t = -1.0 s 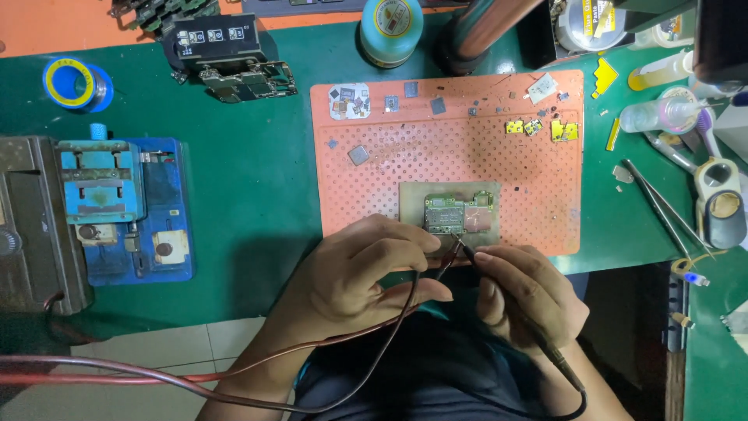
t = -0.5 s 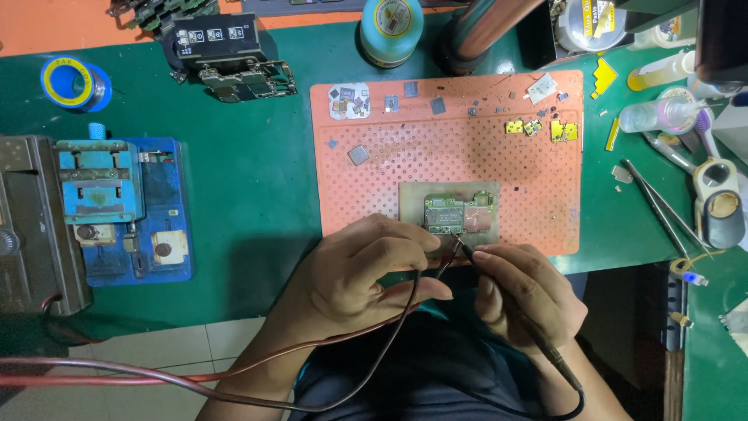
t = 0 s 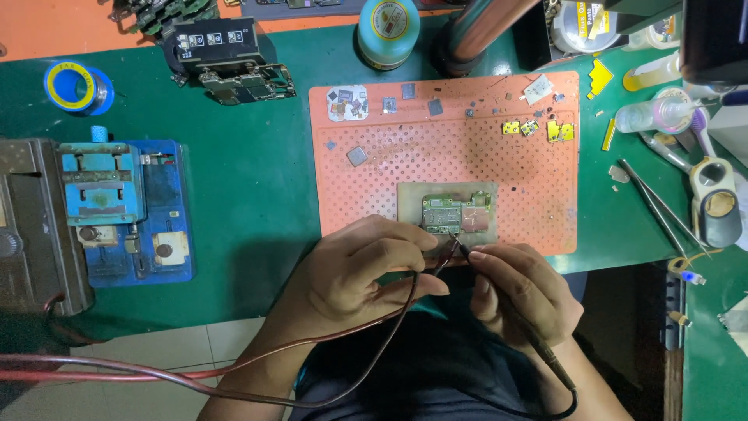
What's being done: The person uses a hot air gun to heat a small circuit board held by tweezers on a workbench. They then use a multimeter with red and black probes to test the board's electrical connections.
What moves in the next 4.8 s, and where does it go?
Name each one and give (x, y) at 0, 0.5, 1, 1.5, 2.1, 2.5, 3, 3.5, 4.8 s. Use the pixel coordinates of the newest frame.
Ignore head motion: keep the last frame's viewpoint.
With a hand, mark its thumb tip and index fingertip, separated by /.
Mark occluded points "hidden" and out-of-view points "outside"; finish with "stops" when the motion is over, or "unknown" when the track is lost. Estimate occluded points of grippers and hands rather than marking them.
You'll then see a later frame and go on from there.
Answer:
dark pen-shaped test probe: (511, 308) (510, 311) (512, 313) (512, 313) (512, 313) (512, 313) (512, 312) (512, 314) (497, 316)
red and black test leads: (414, 285) (404, 280) (397, 277) (397, 277) (396, 276) (396, 277) (396, 276) (397, 279) (392, 283)
left hand: (443, 290)/(418, 264) (430, 257)/(407, 261) (431, 243)/(412, 255) (427, 240)/(411, 257) (428, 238)/(411, 255) (430, 239)/(410, 253) (430, 237)/(412, 251) (425, 243)/(404, 258) (419, 250)/(394, 263)
right hand: (477, 283)/(474, 261) (477, 281)/(477, 260) (477, 285)/(471, 263) (476, 286)/(472, 264) (477, 287)/(470, 263) (476, 288)/(472, 263) (476, 285)/(474, 264) (474, 285)/(470, 264) (454, 293)/(452, 270)

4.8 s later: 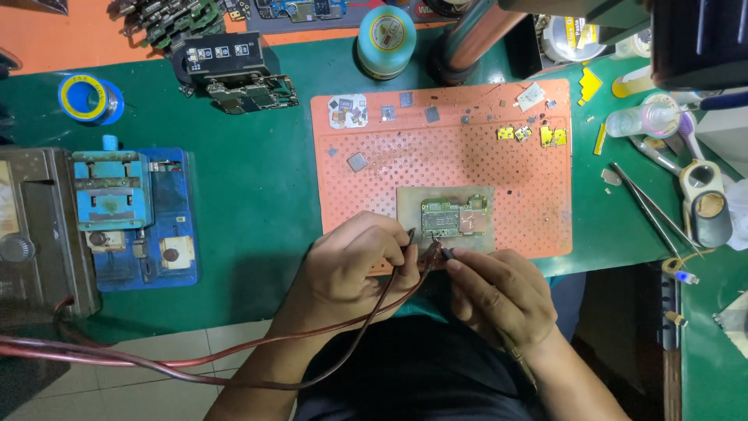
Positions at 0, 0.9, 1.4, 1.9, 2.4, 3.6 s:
dark pen-shaped test probe: (493, 312) (505, 319) (510, 313) stops
right hand: (451, 291)/(449, 269) (476, 293)/(471, 272) (481, 287)/(472, 266) stops

